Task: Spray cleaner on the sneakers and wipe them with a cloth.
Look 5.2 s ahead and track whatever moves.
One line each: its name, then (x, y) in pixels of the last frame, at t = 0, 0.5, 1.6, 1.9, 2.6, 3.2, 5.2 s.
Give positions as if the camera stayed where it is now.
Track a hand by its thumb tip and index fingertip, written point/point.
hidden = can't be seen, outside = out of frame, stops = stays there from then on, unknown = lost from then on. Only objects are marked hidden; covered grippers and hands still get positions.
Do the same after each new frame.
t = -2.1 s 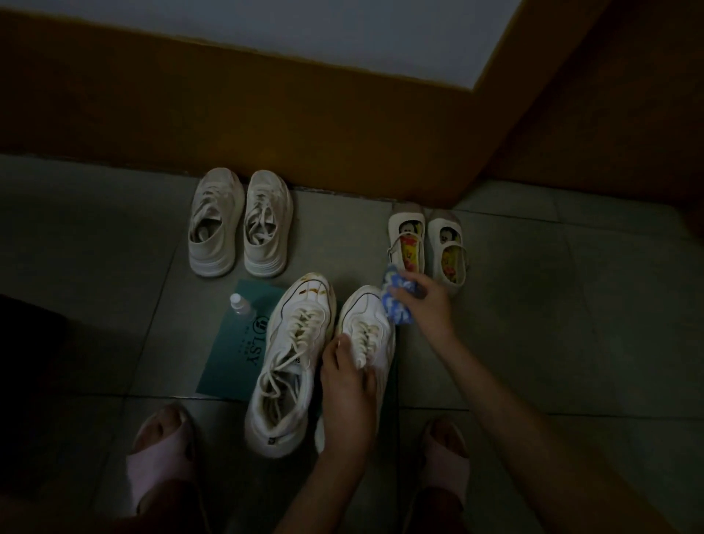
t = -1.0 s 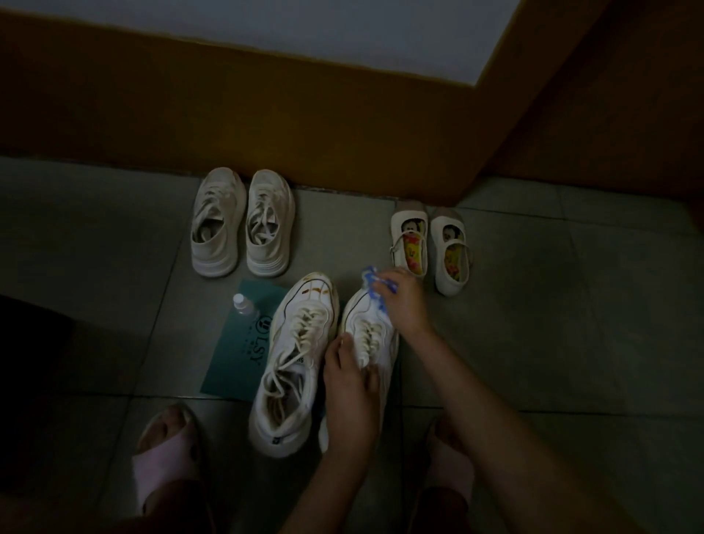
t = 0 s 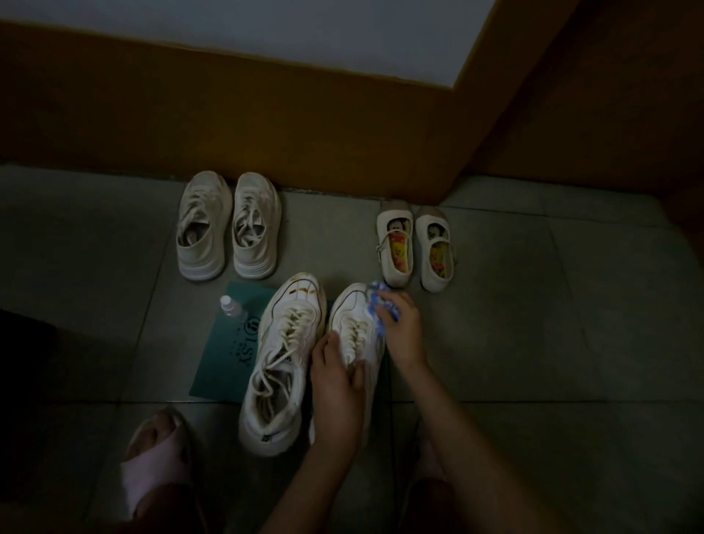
blue patterned cloth: (382, 306) (385, 370) (381, 353) (375, 393) (370, 364) (393, 428) (354, 354)
white sneaker with black piping: (349, 361) (350, 366) (350, 365) (351, 365) (351, 367) (352, 371) (372, 373)
left hand: (357, 361)/(332, 330) (356, 363)/(333, 333) (355, 360)/(332, 331) (355, 357)/(333, 332) (352, 355)/(333, 331) (363, 354)/(340, 333) (365, 347)/(375, 339)
right hand: (376, 304)/(374, 295) (386, 364)/(388, 347) (381, 347)/(382, 337) (372, 385)/(372, 376) (370, 369)/(371, 351) (404, 423)/(397, 405) (363, 383)/(375, 344)

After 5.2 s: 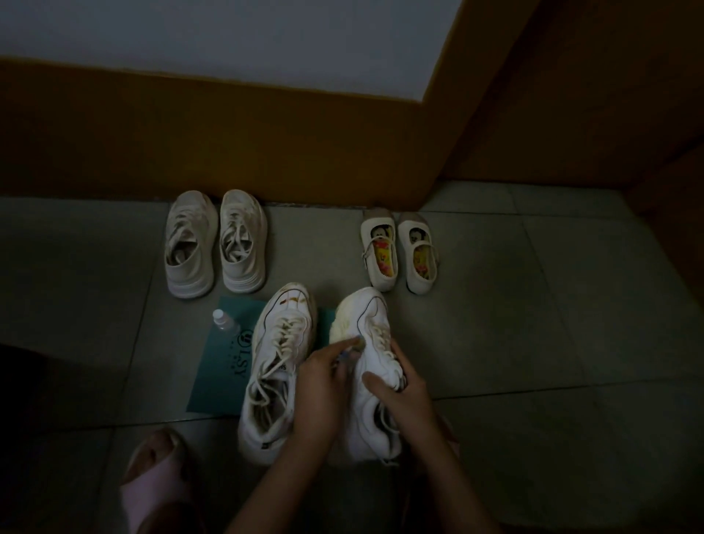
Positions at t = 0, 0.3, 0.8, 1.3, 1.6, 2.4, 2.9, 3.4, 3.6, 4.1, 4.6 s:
blue patterned cloth: (348, 357) (356, 295) (344, 341) (340, 321) (355, 312) (354, 391) (341, 428) (332, 468) (331, 499) (323, 383) (379, 314)
white sneaker with black piping: (366, 374) (365, 376) (370, 374) (366, 378) (367, 377) (365, 376) (359, 377) (351, 378) stops
left hand: (358, 349)/(367, 340) (366, 287)/(366, 290) (357, 332)/(358, 341) (351, 310)/(353, 322) (365, 306)/(366, 309) (359, 385)/(368, 376) (355, 424)/(361, 408) (346, 466)/(353, 453) (354, 486)/(348, 484) (313, 364)/(328, 365) (336, 334)/(337, 320)
right hand: (358, 384)/(367, 346) (372, 378)/(382, 348) (360, 375)/(379, 349) (370, 376)/(383, 344) (360, 365)/(379, 342) (372, 370)/(378, 346) (367, 370)/(374, 346) (358, 368)/(374, 343) (349, 363)/(368, 339) (376, 334)/(373, 315) (372, 314)/(370, 297)

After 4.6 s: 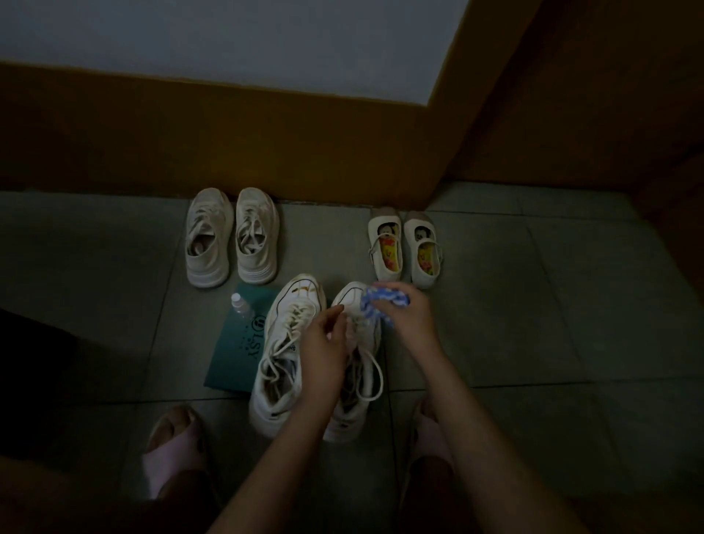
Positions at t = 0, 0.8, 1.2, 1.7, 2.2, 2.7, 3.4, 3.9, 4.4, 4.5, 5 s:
blue patterned cloth: (382, 302) (387, 289) (357, 300) (354, 295) (361, 295) (367, 288) (359, 276) (364, 284) (386, 321) (384, 320) (358, 296)
white sneaker with black piping: (352, 361) (349, 351) (347, 353) (348, 353) (348, 353) (349, 353) (350, 352) (351, 352) (351, 352) (349, 352) (344, 346)
left hand: (341, 317)/(343, 306) (357, 344)/(332, 321) (355, 344)/(332, 319) (353, 345)/(332, 320) (353, 346)/(332, 321) (354, 346)/(331, 321) (354, 347)/(331, 322) (355, 346)/(335, 321) (354, 345)/(335, 321) (353, 345)/(333, 321) (348, 338)/(323, 321)
right hand: (375, 301)/(373, 286) (383, 290)/(379, 286) (349, 306)/(349, 292) (344, 304)/(352, 286) (349, 300)/(359, 288) (356, 289)/(364, 282) (354, 273)/(360, 278) (360, 279)/(369, 292) (381, 314)/(382, 328) (380, 314)/(382, 327) (353, 291)/(354, 283)

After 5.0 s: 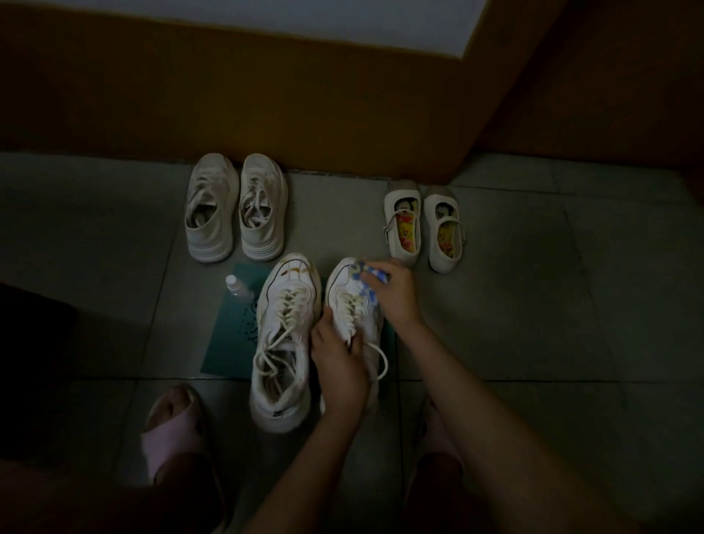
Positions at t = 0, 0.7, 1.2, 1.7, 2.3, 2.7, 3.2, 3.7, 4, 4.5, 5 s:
blue patterned cloth: (370, 280) (396, 327) (382, 374) (358, 435) (384, 458) (343, 325) (315, 341) (305, 323) (303, 313) (331, 252) (292, 238)
white sneaker with black piping: (352, 336) (351, 338) (349, 343) (350, 345) (351, 349) (344, 353) stops
left hand: (356, 327)/(330, 306) (386, 337)/(329, 308) (360, 344)/(329, 308) (353, 343)/(326, 306) (357, 330)/(340, 297) (311, 300)/(335, 297) (314, 333)/(311, 338) (301, 312)/(310, 286) (288, 302)/(287, 298) (305, 340)/(274, 297) (272, 335)/(249, 296)
right hand: (365, 274)/(366, 265) (392, 314)/(389, 315) (383, 372)/(383, 357) (347, 430)/(355, 418) (389, 445)/(391, 439) (357, 318)/(346, 310) (318, 338)/(329, 317) (311, 304)/(312, 300) (301, 312)/(311, 293) (326, 246)/(334, 233) (289, 239)/(286, 223)

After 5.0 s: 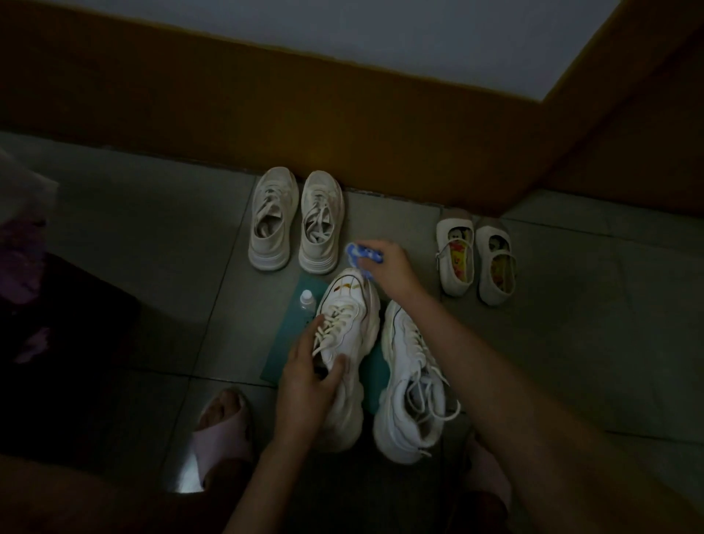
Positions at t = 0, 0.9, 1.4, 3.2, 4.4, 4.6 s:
blue patterned cloth: (362, 259) (379, 296) (378, 318) (366, 278) (360, 287) (369, 295)
left hand: (344, 354)/(325, 313) (338, 357)/(330, 322) (340, 357)/(332, 321) (349, 365)/(342, 326) stops
right hand: (361, 260)/(357, 244) (382, 297)/(376, 280) (385, 320)/(375, 307) (384, 272)/(360, 265) (365, 284)/(355, 271) (374, 290)/(362, 280)

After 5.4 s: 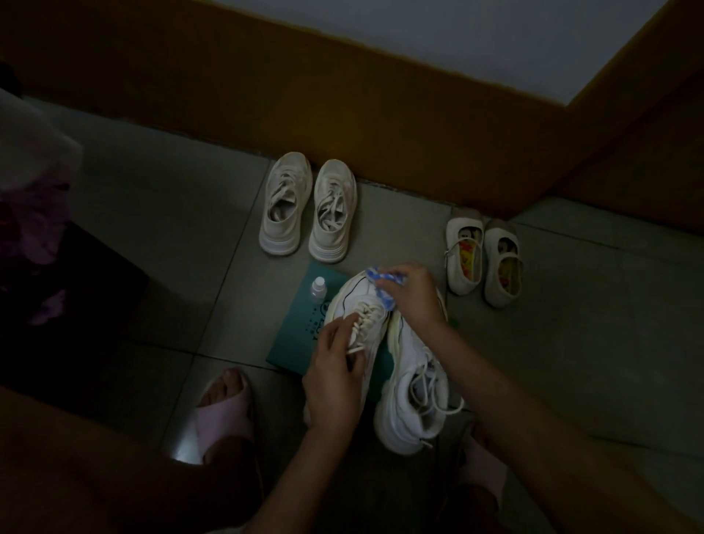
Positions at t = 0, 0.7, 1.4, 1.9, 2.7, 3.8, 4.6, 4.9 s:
blue patterned cloth: (384, 285) (380, 268) (385, 276) (367, 282) (378, 297) (375, 321) (368, 327) (353, 373)
left hand: (358, 351)/(356, 313) (357, 353)/(354, 313) (357, 353)/(356, 313) (357, 352)/(354, 313) (357, 352)/(354, 313) (343, 350)/(340, 316) (331, 337)/(325, 315) (331, 340)/(322, 315)
right hand: (378, 281)/(383, 277) (375, 256)/(380, 260) (381, 262)/(384, 276) (364, 279)/(362, 279) (378, 295)/(369, 292) (382, 316)/(379, 301) (370, 323)/(365, 304) (355, 373)/(345, 352)

